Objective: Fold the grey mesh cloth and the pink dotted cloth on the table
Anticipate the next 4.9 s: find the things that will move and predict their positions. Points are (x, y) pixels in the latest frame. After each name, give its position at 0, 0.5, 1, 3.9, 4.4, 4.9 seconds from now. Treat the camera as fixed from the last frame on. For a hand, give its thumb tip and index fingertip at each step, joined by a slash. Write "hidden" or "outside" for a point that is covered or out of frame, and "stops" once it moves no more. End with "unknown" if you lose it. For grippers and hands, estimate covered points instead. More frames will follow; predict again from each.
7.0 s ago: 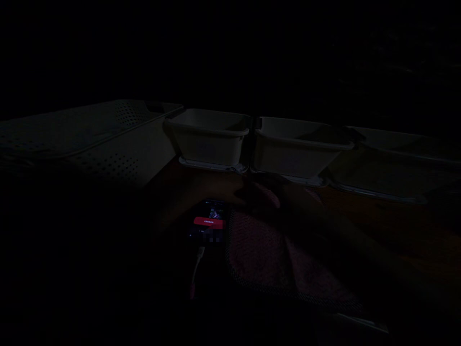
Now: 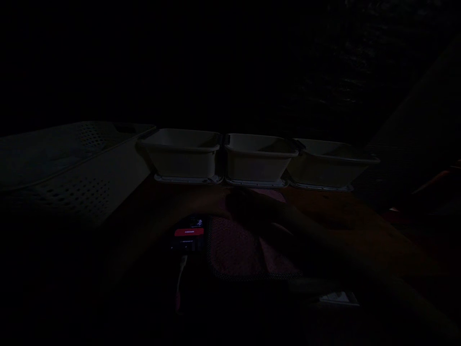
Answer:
left hand: (233, 215)/(245, 197) (234, 213)/(244, 193) (230, 215)/(234, 199) unknown
right hand: (254, 206)/(244, 198) (235, 217)/(232, 198) (249, 217)/(242, 198) (244, 240)/(236, 216) (245, 241)/(239, 216) (257, 239)/(250, 216)

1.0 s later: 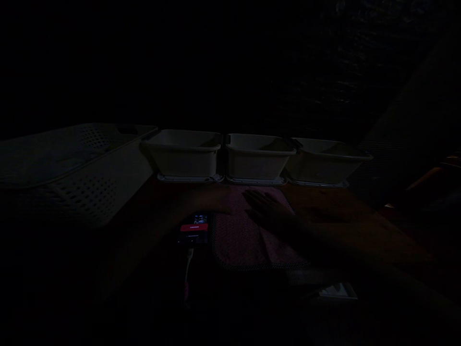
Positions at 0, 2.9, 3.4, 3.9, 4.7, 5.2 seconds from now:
right hand: (250, 213)/(243, 196) (246, 234)/(238, 212) (247, 235)/(240, 212) (259, 233)/(251, 212) (268, 232)/(260, 212) (273, 230)/(265, 211)

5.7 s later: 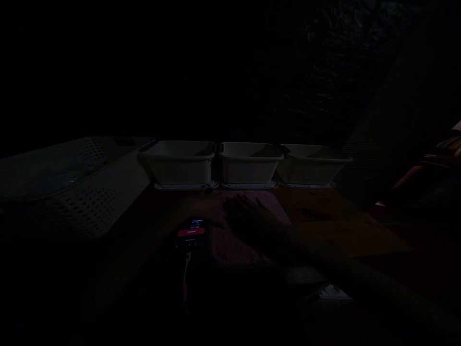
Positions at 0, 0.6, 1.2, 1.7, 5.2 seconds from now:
right hand: (236, 221)/(230, 205) (230, 223)/(229, 206) (246, 221)/(242, 205) (259, 220)/(254, 205) (259, 227)/(251, 212)

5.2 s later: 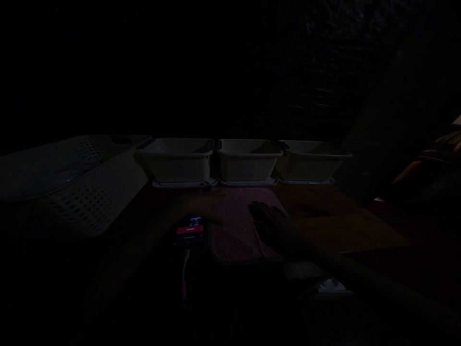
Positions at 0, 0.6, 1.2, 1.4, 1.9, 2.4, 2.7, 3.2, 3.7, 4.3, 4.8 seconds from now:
left hand: (222, 224)/(225, 195) (218, 240)/(236, 204) (222, 236)/(235, 204) unknown
right hand: (258, 224)/(250, 209) (257, 225)/(251, 209) (258, 225)/(250, 209) (258, 225)/(251, 209) (257, 225)/(250, 210) (251, 231)/(250, 209) (252, 230)/(250, 209) (253, 228)/(249, 210) (231, 237)/(227, 209) (225, 246)/(226, 215) (226, 245)/(226, 214)

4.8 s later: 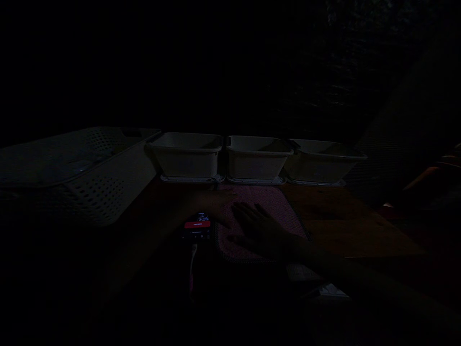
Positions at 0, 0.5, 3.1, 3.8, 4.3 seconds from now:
left hand: (228, 225)/(237, 197) (229, 222)/(239, 197) (228, 199)/(235, 197) stops
right hand: (233, 242)/(233, 211) (233, 241)/(234, 211) (219, 228)/(222, 207) (223, 227)/(224, 209) (237, 225)/(237, 204)

